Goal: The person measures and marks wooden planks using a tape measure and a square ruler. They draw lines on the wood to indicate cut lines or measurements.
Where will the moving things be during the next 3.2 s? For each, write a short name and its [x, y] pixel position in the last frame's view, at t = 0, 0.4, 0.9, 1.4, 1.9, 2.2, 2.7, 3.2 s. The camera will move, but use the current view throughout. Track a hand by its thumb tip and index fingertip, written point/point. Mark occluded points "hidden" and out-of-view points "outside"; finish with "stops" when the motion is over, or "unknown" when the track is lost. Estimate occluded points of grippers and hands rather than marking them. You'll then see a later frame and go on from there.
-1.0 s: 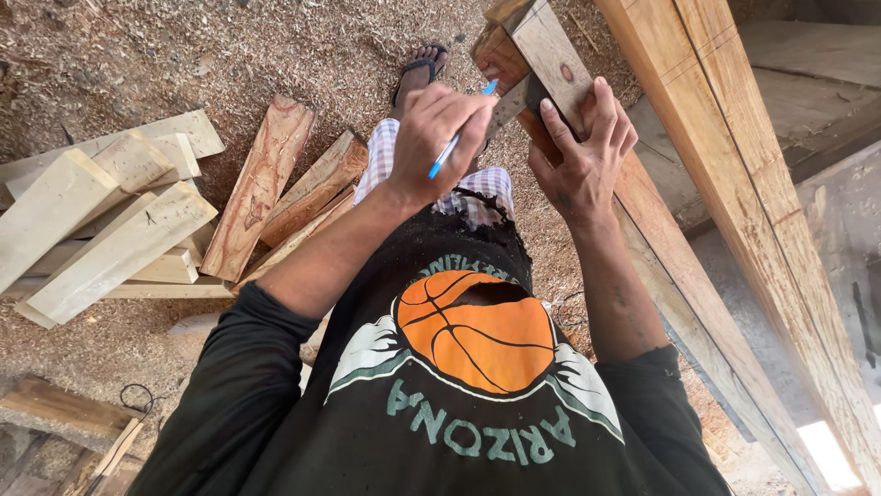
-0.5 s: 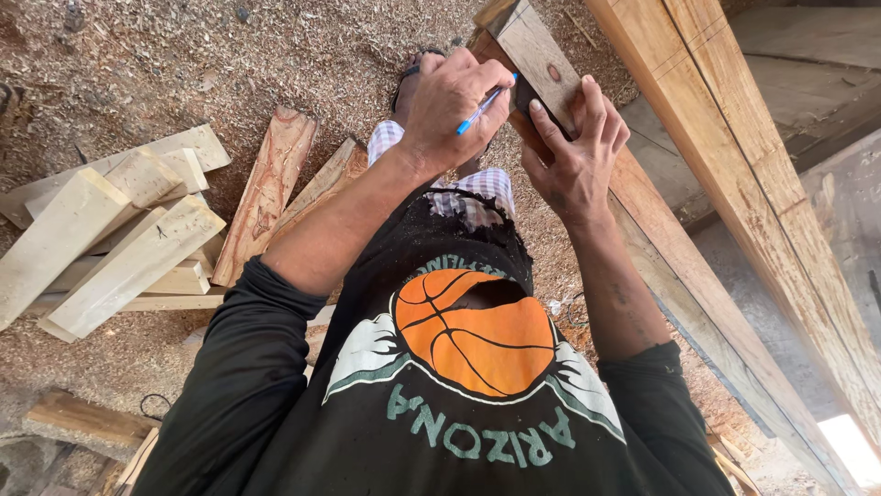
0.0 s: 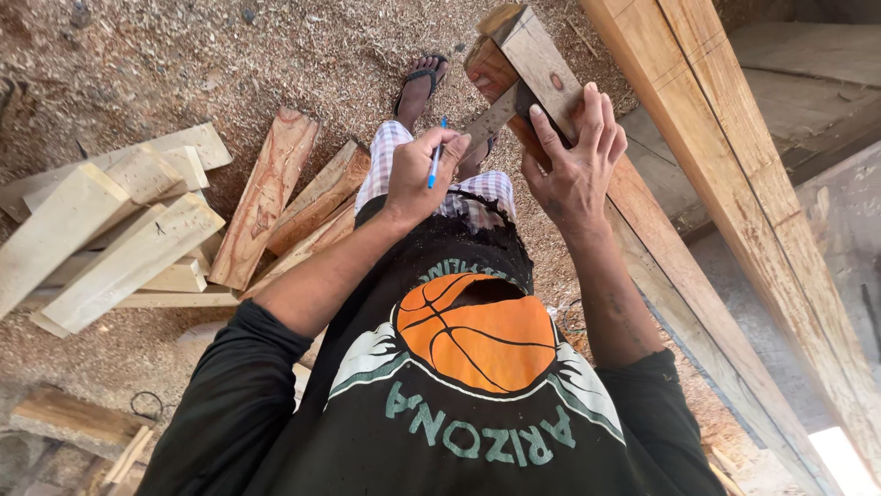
blue ballpoint pen: [436, 153] [427, 141] [456, 113] [469, 104] [429, 188] [517, 200] [485, 200] [430, 142]
try square with dark handle: [511, 109] [501, 97] [511, 96] [516, 97] [516, 132] [605, 161] [582, 153] [767, 213]
left hand: [464, 137]/[463, 142] [457, 124]/[454, 131] [470, 100]/[473, 88] [486, 94]/[484, 94] [458, 171]/[451, 189] [536, 197]/[535, 197] [502, 206]/[506, 195] [471, 132]/[466, 119]
right hand: [529, 152]/[533, 111] [528, 150]/[527, 100] [530, 150]/[529, 99] [533, 149]/[529, 101] [533, 155]/[555, 113] [638, 163]/[662, 150] [619, 149]/[637, 137] [733, 256]/[746, 250]

